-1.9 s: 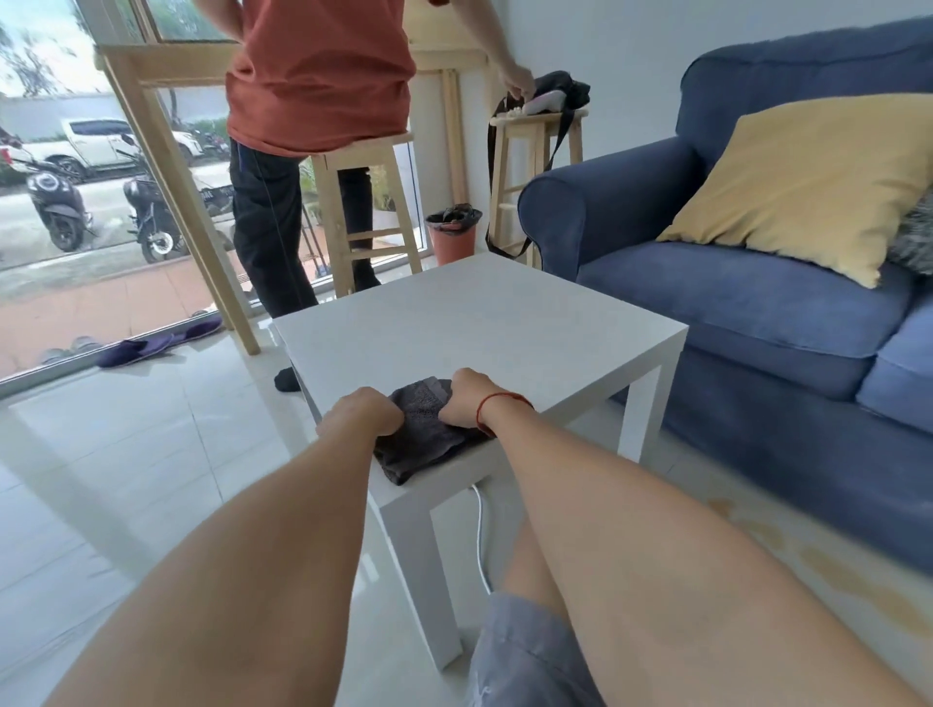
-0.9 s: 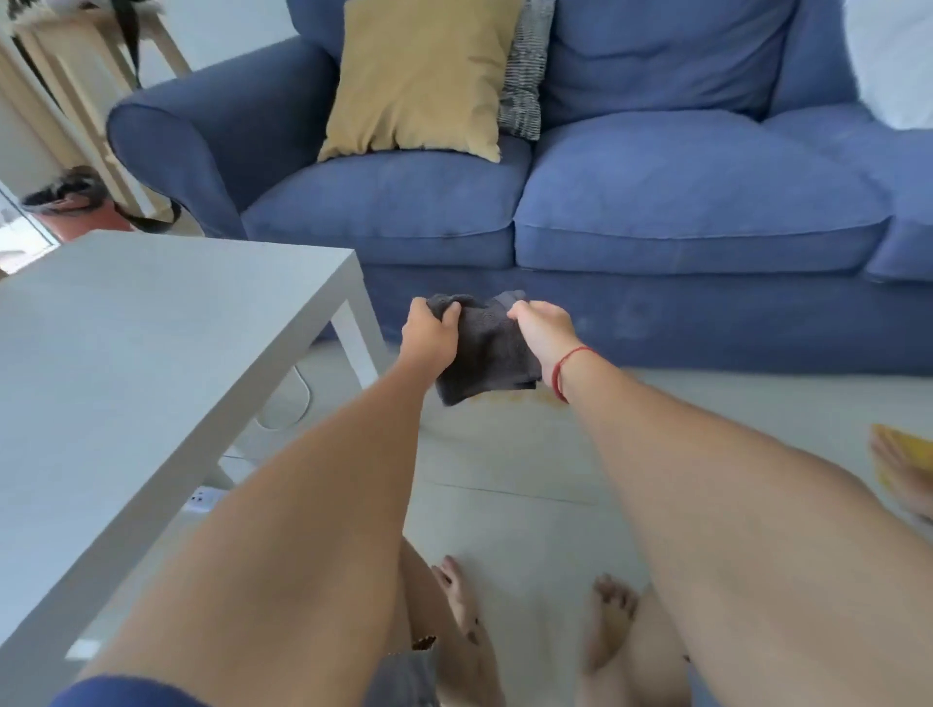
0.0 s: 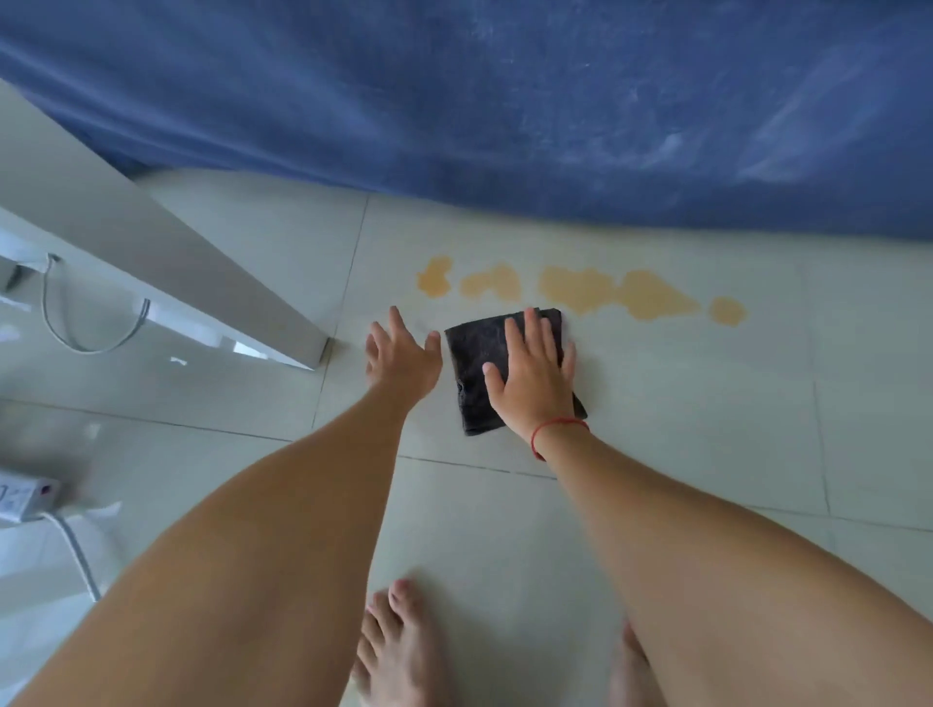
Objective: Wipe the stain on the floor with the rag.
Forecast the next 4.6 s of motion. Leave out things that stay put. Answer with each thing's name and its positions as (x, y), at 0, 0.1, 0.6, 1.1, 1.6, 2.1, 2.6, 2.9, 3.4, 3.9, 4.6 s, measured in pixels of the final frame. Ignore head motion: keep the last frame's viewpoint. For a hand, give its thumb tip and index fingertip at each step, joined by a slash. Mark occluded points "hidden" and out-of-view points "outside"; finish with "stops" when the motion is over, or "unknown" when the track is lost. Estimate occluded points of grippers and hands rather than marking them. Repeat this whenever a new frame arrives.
dark gray folded rag: (513, 370) (512, 370) (527, 344) (514, 375) (526, 303) (533, 381) (509, 313) (528, 366) (498, 288) (555, 348) (498, 356)
left hand: (431, 330)/(387, 305) (421, 324)/(378, 296) (418, 333)/(385, 299) (415, 328)/(385, 295) (414, 331)/(386, 297) (415, 331)/(386, 297) (413, 330)/(385, 297) (399, 323)/(383, 294) (388, 328)/(362, 294) stops
right hand: (492, 361)/(514, 315) (469, 364)/(489, 316) (490, 326)/(498, 296) (474, 377)/(472, 346) (488, 285)/(498, 257) (496, 382)/(493, 352) (466, 297)/(475, 268) (494, 371)/(488, 344) (458, 266)/(462, 240) (515, 348)/(510, 321) (467, 371)/(452, 338)

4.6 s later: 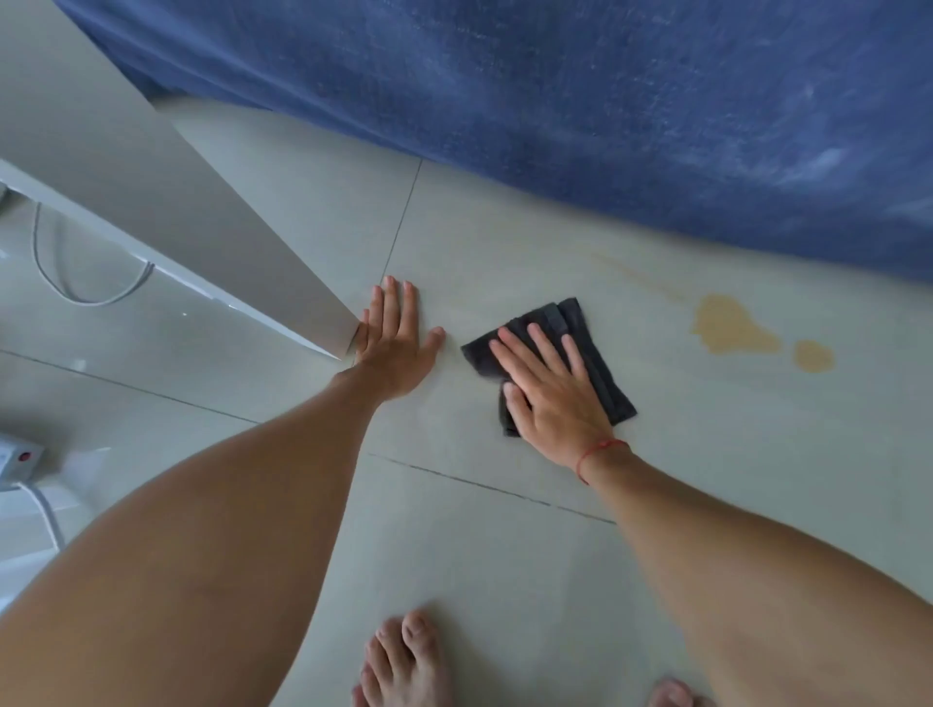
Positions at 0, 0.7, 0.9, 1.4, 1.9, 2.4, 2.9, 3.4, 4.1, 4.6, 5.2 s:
dark gray folded rag: (550, 370) (514, 344) (532, 312) (623, 399) (662, 323) (684, 361) (622, 343) (780, 388) (779, 398) (729, 379) (667, 320)
left hand: (438, 326)/(404, 278) (467, 407)/(409, 289) (467, 407)/(411, 287) (485, 355)/(419, 275) (531, 309)/(513, 262) (519, 306)/(503, 261) (524, 302)/(504, 257) (600, 313)/(581, 266) (599, 312)/(584, 265) (602, 312)/(589, 264) (543, 293)/(528, 246)
right hand: (515, 384)/(501, 343) (484, 372)/(455, 342) (496, 318)/(481, 282) (585, 402)/(577, 363) (625, 298)/(634, 263) (648, 354)/(640, 316) (583, 344)/(579, 307) (743, 355)/(769, 325) (741, 370)/(750, 337) (685, 383)/(680, 344) (627, 303)/(640, 266)

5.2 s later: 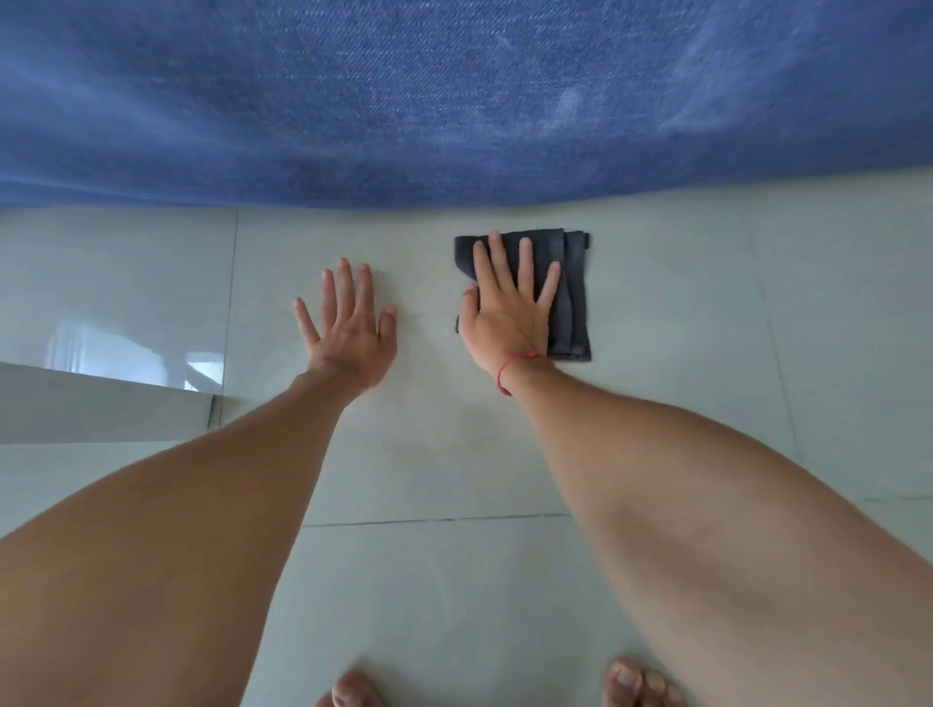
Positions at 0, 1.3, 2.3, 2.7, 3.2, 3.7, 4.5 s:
dark gray folded rag: (523, 293) (624, 397) (590, 388) (499, 444) (497, 310) (582, 373) (534, 349)
left hand: (388, 306)/(362, 262) (359, 393)/(330, 351) (357, 394)/(334, 350) (356, 393)/(333, 351) (302, 357)/(276, 318) (300, 387)/(268, 349) (299, 388)/(257, 353)
right hand: (477, 289)/(482, 247) (573, 403)/(601, 356) (525, 391)/(551, 348) (460, 486)/(450, 437) (432, 316)/(449, 272) (530, 389)/(533, 344) (487, 363)/(488, 322)

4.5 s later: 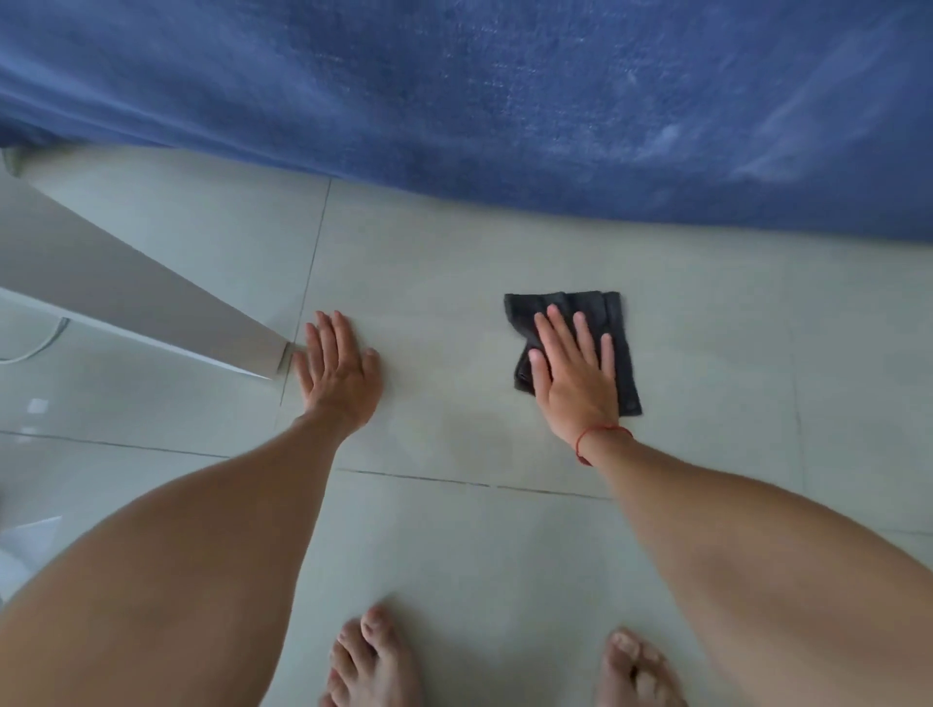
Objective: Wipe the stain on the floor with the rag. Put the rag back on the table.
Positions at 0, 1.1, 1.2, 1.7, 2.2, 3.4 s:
dark gray folded rag: (573, 351) (511, 394) (508, 391) (503, 398) (504, 527) hidden
left hand: (365, 348)/(331, 312) (504, 377)/(472, 372) (501, 378)/(471, 374) (500, 385)/(453, 377) (499, 528)/(463, 501) unknown
right hand: (539, 353)/(542, 318) (529, 383)/(562, 385) (530, 377)/(564, 377) (526, 383)/(553, 392) (534, 525)/(552, 521) unknown

